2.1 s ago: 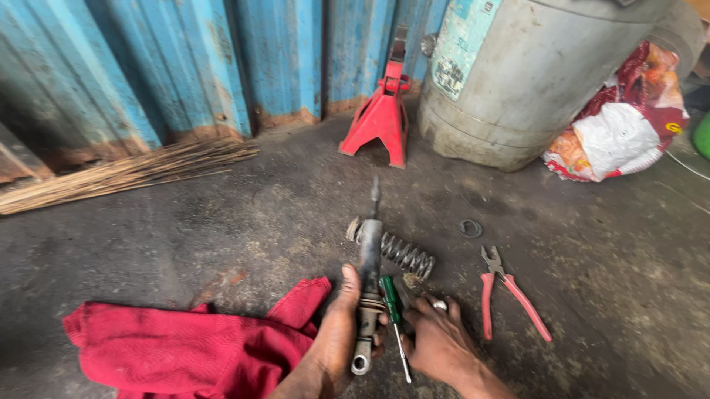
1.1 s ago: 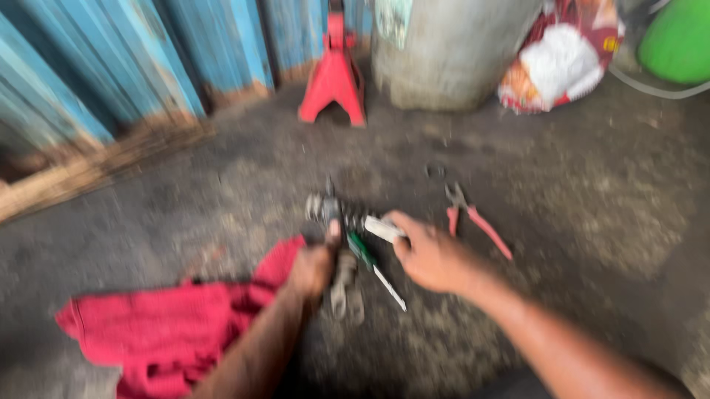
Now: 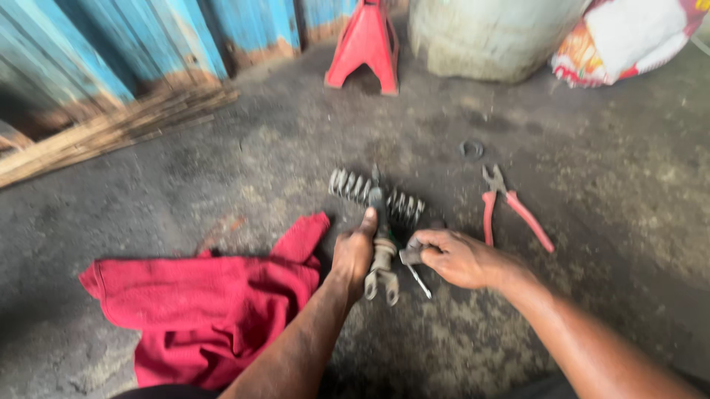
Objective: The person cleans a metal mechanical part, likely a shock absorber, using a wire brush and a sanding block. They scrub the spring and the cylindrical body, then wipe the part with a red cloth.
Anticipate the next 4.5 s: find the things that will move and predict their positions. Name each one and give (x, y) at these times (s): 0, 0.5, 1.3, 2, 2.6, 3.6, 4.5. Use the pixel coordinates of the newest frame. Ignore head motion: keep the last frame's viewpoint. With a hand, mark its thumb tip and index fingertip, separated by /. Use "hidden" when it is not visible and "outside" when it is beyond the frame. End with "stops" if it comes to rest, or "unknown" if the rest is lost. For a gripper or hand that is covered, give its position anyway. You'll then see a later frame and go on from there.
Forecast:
shock absorber damper body: (380, 227) (385, 228) (383, 255) (383, 255) (383, 255) (381, 226) (377, 225)
flat metal scraper strip: (415, 256) (419, 256) (437, 276) (387, 258) (424, 281) (419, 241) (396, 257)
grey metal collar ring: (384, 242) (391, 243) (384, 280) (384, 280) (384, 280) (391, 247) hidden
rusty flat washer: (384, 247) (391, 249) (383, 284) (383, 284) (383, 284) hidden hidden
left hand: (369, 208)/(380, 229) (379, 213)/(385, 234) (331, 154)/(301, 143) (328, 175)/(300, 160) (356, 198)/(328, 181) (380, 226)/(386, 233) (367, 216)/(387, 232)
right hand: (421, 254)/(416, 243) (401, 283)/(414, 255) (440, 295)/(426, 279) (375, 297)/(364, 270) (422, 312)/(413, 283) (429, 248)/(422, 240) (403, 263)/(411, 271)

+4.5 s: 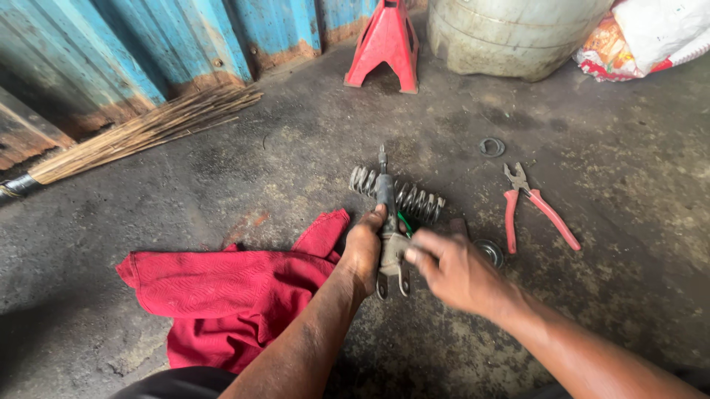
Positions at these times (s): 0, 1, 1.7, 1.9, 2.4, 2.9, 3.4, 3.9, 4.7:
shock absorber damper body: (388, 216) (386, 217) (388, 220) (386, 218) (384, 217) (383, 219) (380, 218) (382, 216) (372, 216)
flat metal scraper strip: (408, 248) (402, 264) (403, 257) (403, 259) (409, 243) (405, 245) (407, 239) (403, 237) (418, 236)
grey metal collar ring: hidden (391, 238) (390, 237) (389, 235) (384, 235) (383, 236) (381, 232) (383, 230) (377, 226)
rusty flat washer: hidden hidden (392, 242) (391, 240) hidden hidden hidden hidden (380, 231)
left hand: (379, 208)/(399, 224) (384, 202)/(394, 212) (374, 207)/(400, 218) (371, 195)/(402, 219) (367, 199)/(399, 206) (364, 198)/(398, 209) (358, 198)/(395, 211) (358, 197)/(397, 212) (368, 187)/(398, 214)
right hand: (415, 254)/(423, 263) (404, 259)/(404, 252) (408, 261)/(409, 258) (408, 262)/(410, 264) (416, 249)/(419, 257) (409, 251)/(417, 260) (411, 251)/(422, 259) (410, 249)/(420, 257) (421, 250)/(416, 235)

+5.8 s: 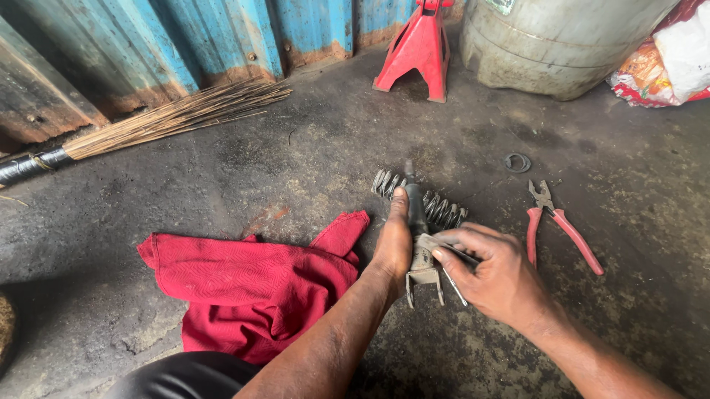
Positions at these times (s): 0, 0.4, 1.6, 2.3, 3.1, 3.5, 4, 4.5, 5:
shock absorber damper body: (418, 226) (416, 215) (417, 207) (452, 226) (449, 202) (435, 212) (430, 205) (430, 211) (416, 222)
flat metal scraper strip: (442, 247) (473, 236) hidden hidden hidden hidden hidden hidden hidden
grey metal collar ring: (418, 241) (423, 246) (443, 228) (411, 196) (361, 215) stops
rusty flat washer: (419, 247) (425, 253) (453, 237) (488, 245) (487, 227) (477, 236) (470, 229) (469, 230) (461, 233)
left hand: (396, 191)/(425, 212) (406, 198)/(423, 204) (440, 244)/(434, 220) (408, 204)/(394, 177) (485, 244)/(482, 231) (480, 247)/(482, 242) (471, 240)/(463, 236) (465, 234)/(469, 235) (466, 247)/(463, 234)
right hand: (442, 258)/(438, 248) (447, 246)/(457, 248) (455, 267)/(447, 249) (510, 268)/(495, 257) (498, 255)/(481, 231) (491, 265)/(474, 255) (482, 257)/(466, 241) (485, 256)/(467, 258) (481, 263)/(457, 263)

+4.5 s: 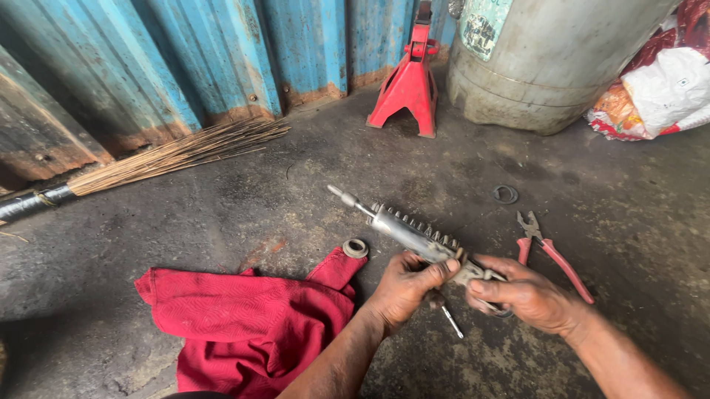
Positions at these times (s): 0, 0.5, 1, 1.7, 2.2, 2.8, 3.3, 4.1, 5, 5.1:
shock absorber damper body: (419, 242) (407, 252) (405, 245) (405, 242) (417, 211) (464, 226) (477, 232) (439, 214) (431, 218) (429, 217)
flat metal scraper strip: hidden hidden hidden hidden hidden (486, 235) (505, 241) (458, 252) (439, 244) (458, 254)
rusty flat washer: (456, 259) (449, 262) (444, 260) (440, 258) (422, 229) (453, 252) (447, 250) (437, 246) (428, 240) (428, 239)
left hand: (452, 263)/(457, 264) (453, 276)/(451, 263) (448, 269)/(443, 258) (439, 264)/(440, 249) (425, 241)/(441, 254) (444, 281)/(449, 274) (463, 257)/(455, 258) (414, 229)/(438, 259) (409, 234)/(434, 257) (404, 228)/(431, 259)
right hand: (471, 284)/(456, 286) (468, 291)/(447, 291) (459, 287)/(438, 284) (456, 285)/(433, 279) (425, 296)/(438, 251) (476, 234)/(461, 235) (463, 244)/(469, 245) (460, 261)/(457, 252) (443, 262)/(446, 259) (455, 261)/(456, 258)

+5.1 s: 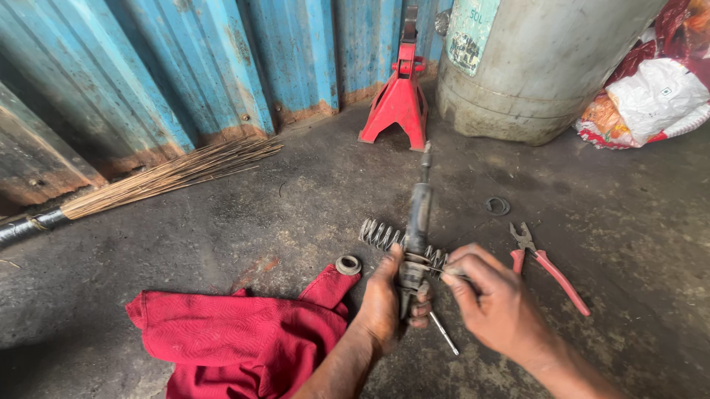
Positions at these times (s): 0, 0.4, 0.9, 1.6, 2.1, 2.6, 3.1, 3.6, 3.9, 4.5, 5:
shock absorber damper body: (416, 235) (409, 232) (417, 234) (448, 239) (479, 268) (413, 226) (422, 233) (426, 247) (477, 266) (460, 243) (480, 248)
flat metal scraper strip: (446, 272) (446, 270) (445, 272) (479, 260) (468, 242) (444, 268) (427, 267) (492, 255) (497, 277) (473, 269) (487, 267)
rusty flat washer: (416, 257) (413, 259) (421, 260) (431, 262) (464, 296) (409, 252) (418, 259) (418, 267) (449, 288) (444, 267) (455, 269)
left hand: (392, 247)/(419, 278) (397, 242)/(423, 272) (404, 237)/(431, 278) (443, 279)/(423, 262) (451, 270)/(467, 301) (389, 242)/(411, 258) (397, 249)/(421, 275) (409, 269)/(432, 290) (437, 322)/(453, 313) (440, 304)/(430, 277) (444, 305)/(437, 273)
right hand: (444, 279)/(444, 275) (447, 274)/(453, 271) (437, 275)/(442, 273) (487, 270)/(482, 267) (482, 248)/(462, 260) (453, 284)/(451, 277) (428, 292)/(427, 284) (469, 269)/(446, 255) (457, 309)/(442, 273) (445, 269)/(459, 249) (464, 267)/(460, 256)

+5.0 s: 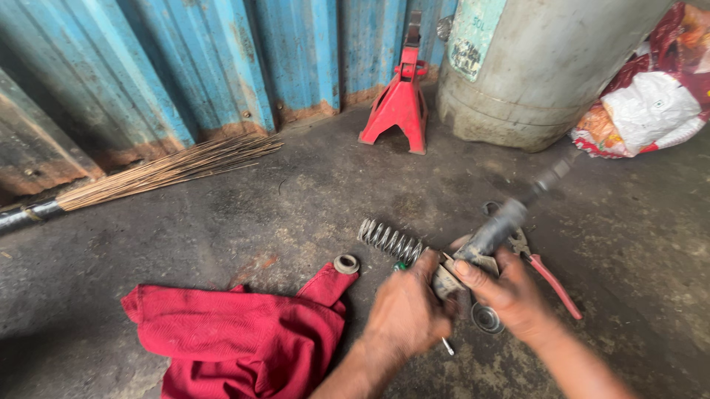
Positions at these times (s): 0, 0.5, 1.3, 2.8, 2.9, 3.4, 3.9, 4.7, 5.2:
shock absorber damper body: (479, 246) (464, 297) (453, 309) (457, 303) (445, 296) (380, 250) (379, 186) (431, 246) (452, 251)
flat metal scraper strip: (486, 265) (456, 276) (441, 286) (442, 279) (469, 280) (536, 266) (481, 248) (473, 235) (443, 271)
rusty flat washer: (455, 266) (431, 293) (428, 304) (423, 301) (406, 291) (355, 255) (360, 284) stops
left hand: (444, 300)/(437, 269) (402, 298)/(414, 251) (394, 315)/(417, 264) (399, 316)/(419, 280) (380, 312)/(409, 271) (322, 272)/(341, 243) (377, 239)/(362, 212) (427, 289)/(411, 274) (423, 285)/(409, 268)
right hand: (463, 264)/(459, 254) (447, 326)/(437, 273) (438, 335)/(429, 282) (440, 323)/(423, 281) (455, 324)/(455, 288) (526, 296)/(533, 279) (464, 254)/(469, 257) (461, 246)/(466, 222) (453, 266)/(456, 238)

